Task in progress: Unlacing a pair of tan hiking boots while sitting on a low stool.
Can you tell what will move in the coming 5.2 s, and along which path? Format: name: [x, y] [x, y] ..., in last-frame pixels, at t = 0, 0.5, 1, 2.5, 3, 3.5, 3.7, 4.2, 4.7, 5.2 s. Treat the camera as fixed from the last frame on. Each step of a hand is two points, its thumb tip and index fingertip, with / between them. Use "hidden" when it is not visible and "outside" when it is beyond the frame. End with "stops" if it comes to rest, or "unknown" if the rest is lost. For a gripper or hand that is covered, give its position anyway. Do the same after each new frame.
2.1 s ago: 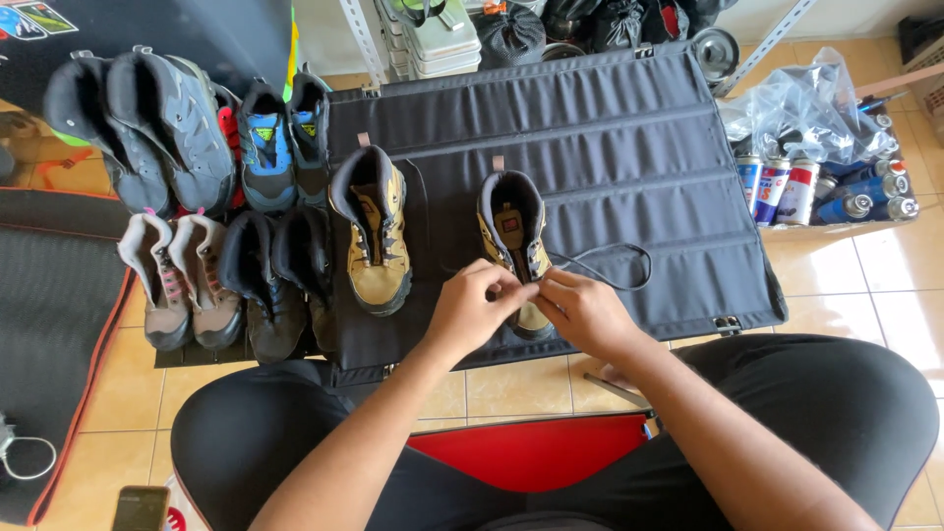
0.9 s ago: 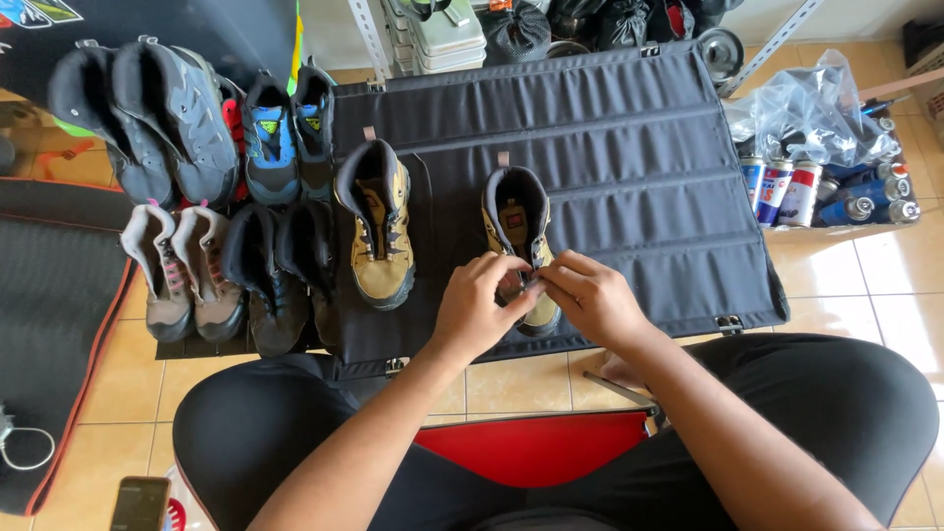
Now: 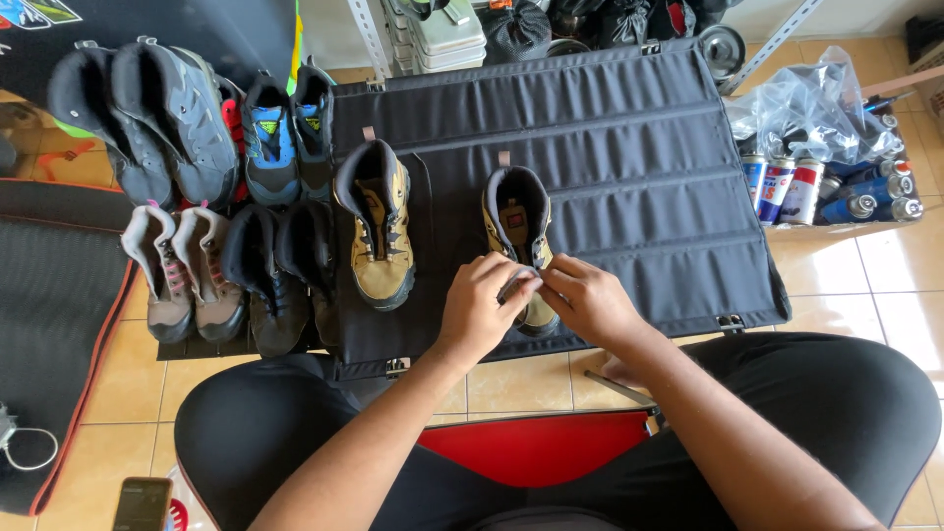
black shoelace: [528, 277] [531, 275] [535, 275] [535, 275] [533, 270] [558, 230] [565, 263] [589, 254] [603, 255] [604, 258]
left hand: [537, 279]/[532, 278] [536, 280]/[520, 244] [534, 275]/[536, 271] [543, 279]/[544, 272] [519, 259]/[522, 257] [520, 263]/[521, 268] [536, 274]/[536, 277] [531, 269]/[532, 278] [531, 295]/[532, 289] [503, 307]/[510, 274]
right hand: [539, 284]/[548, 290] [547, 270]/[544, 271] [545, 287]/[552, 287] [542, 277]/[545, 278] [556, 258]/[557, 269] [642, 217]/[652, 205] [569, 271]/[568, 239] [637, 251]/[640, 228] [645, 241]/[647, 242] [525, 304]/[532, 293]

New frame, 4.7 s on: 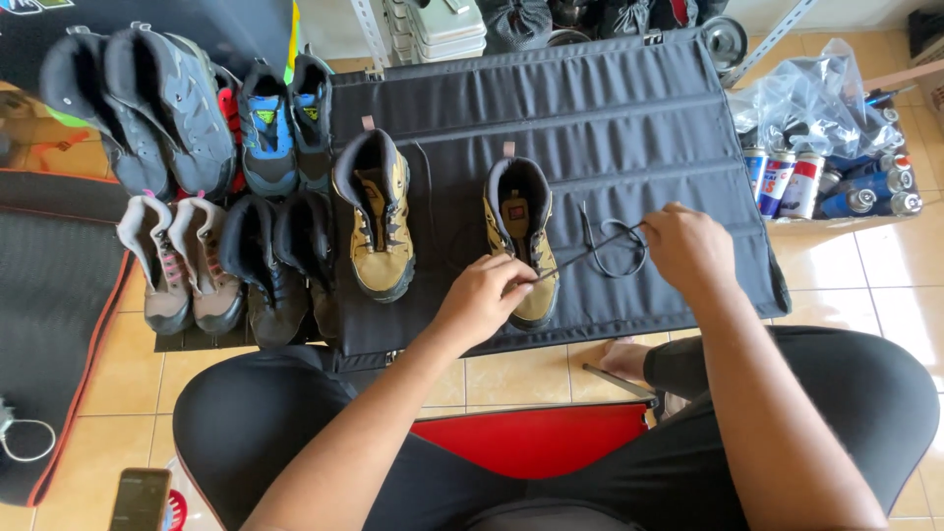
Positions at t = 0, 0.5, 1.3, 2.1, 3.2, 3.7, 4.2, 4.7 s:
black shoelace: [605, 246] [606, 249] [569, 257] [575, 249] [611, 243] [615, 238] [619, 243] [613, 237]
left hand: [533, 286]/[534, 280] [504, 298]/[511, 265] [511, 301]/[514, 265] [518, 311]/[518, 268] [517, 312]/[517, 270] [519, 311]/[517, 270] [517, 312]/[517, 270] [536, 275]/[537, 268]
right hand: [647, 233]/[648, 234] [526, 295]/[533, 285] [574, 257]/[574, 245] [584, 246]/[589, 242] [539, 282]/[544, 288] [548, 278]/[556, 275] [554, 295]/[557, 293] [563, 271]/[562, 267]

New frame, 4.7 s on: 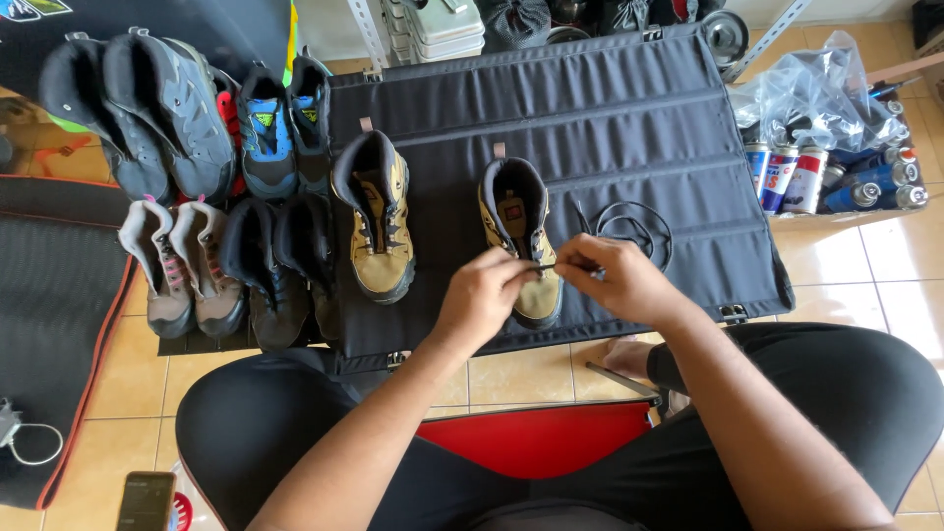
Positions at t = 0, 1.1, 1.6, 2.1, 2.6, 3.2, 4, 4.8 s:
black shoelace: [612, 236] [595, 239] [592, 238] [591, 239] [580, 243] [556, 237] [558, 241] [558, 248]
left hand: [535, 275]/[536, 268] [526, 257]/[525, 253] [518, 260]/[520, 254] [519, 261]/[519, 260] [497, 239]/[501, 241] [501, 248]/[507, 251] [500, 243]/[509, 245] [535, 259]/[542, 261]
right hand: [562, 271]/[561, 266] [543, 266]/[538, 260] [552, 271]/[544, 277] [560, 274]/[557, 287] [560, 266]/[558, 288] [576, 229]/[574, 257] [577, 236]/[577, 261] [558, 259]/[553, 265]

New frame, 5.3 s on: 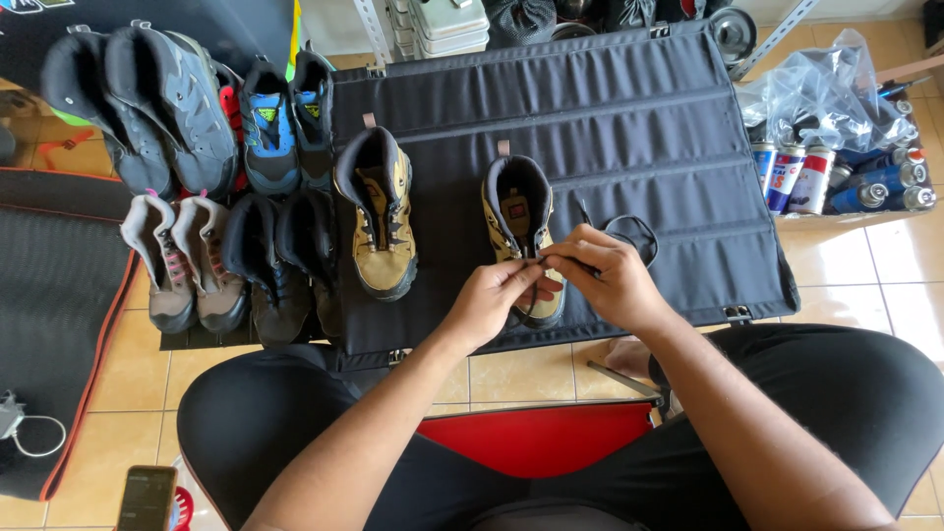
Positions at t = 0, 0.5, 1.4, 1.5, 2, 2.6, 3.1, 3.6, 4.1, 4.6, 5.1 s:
black shoelace: [553, 263] [569, 253] [568, 265] [567, 264] [573, 251] [564, 241] [569, 264] [557, 271] [550, 255] [528, 260] [526, 259]
left hand: [544, 267]/[556, 270] [498, 231]/[523, 223] [470, 217]/[490, 232] [470, 216]/[491, 232] [549, 279]/[559, 303] [520, 246]/[541, 257] [472, 222]/[499, 228] [519, 256]/[523, 279] [536, 258]/[542, 284] [517, 259]/[521, 273] [516, 256]/[531, 272]
right hand: [550, 258]/[545, 253] [525, 280]/[536, 272] [510, 301]/[526, 309] [516, 294]/[529, 307] [610, 204]/[590, 224] [573, 247]/[563, 218] [503, 308]/[507, 307] [556, 283]/[547, 294] [551, 249]/[549, 251] [534, 262]/[528, 253] [534, 255]/[533, 248]

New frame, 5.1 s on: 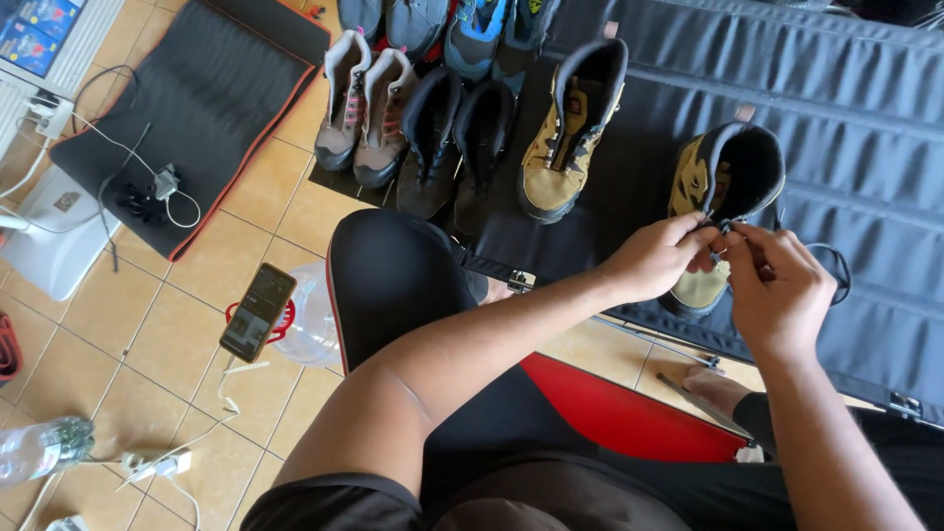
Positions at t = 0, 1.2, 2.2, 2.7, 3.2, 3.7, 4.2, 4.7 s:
black shoelace: [723, 236] [717, 236] [700, 245] [697, 241] [703, 240] [702, 232] [705, 235] [712, 234]
left hand: [715, 228]/[717, 252] [712, 218]/[725, 240] [704, 193]/[730, 204] [697, 194]/[724, 202] [702, 204]/[732, 192] [700, 199]/[731, 186] [700, 200]/[732, 190] [705, 212]/[741, 200]
right hand: [737, 235]/[738, 227] [718, 240]/[719, 230] [681, 259]/[691, 259] [675, 266]/[673, 272] [688, 264]/[679, 278] [697, 263]/[687, 266] [690, 260]/[682, 271] [732, 246]/[720, 246]

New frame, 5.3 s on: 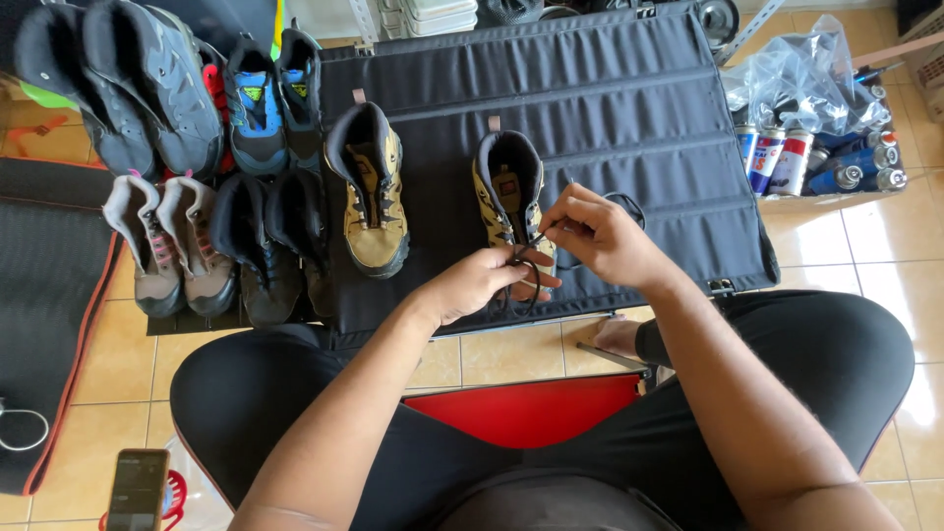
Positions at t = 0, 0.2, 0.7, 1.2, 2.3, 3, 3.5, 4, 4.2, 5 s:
black shoelace: [528, 263] [529, 266] [531, 270] [533, 287] [541, 237] [545, 240] [540, 229] [536, 243] [536, 251] [579, 252]
left hand: [530, 267]/[557, 259] [532, 273]/[559, 264] [531, 266]/[550, 250] [536, 279]/[553, 252] [510, 236]/[512, 227] [507, 238]/[509, 230] [495, 228]/[496, 218] [501, 255]/[504, 242] [517, 269]/[505, 236] [575, 260]/[567, 271]
right hand: [546, 234]/[543, 229] [546, 240]/[542, 237] [534, 259]/[530, 249] [546, 294]/[519, 261] [572, 233]/[571, 221] [575, 237]/[571, 230] [575, 229]/[572, 221] [566, 234]/[562, 229] [556, 243]/[555, 244] [579, 255]/[577, 254]

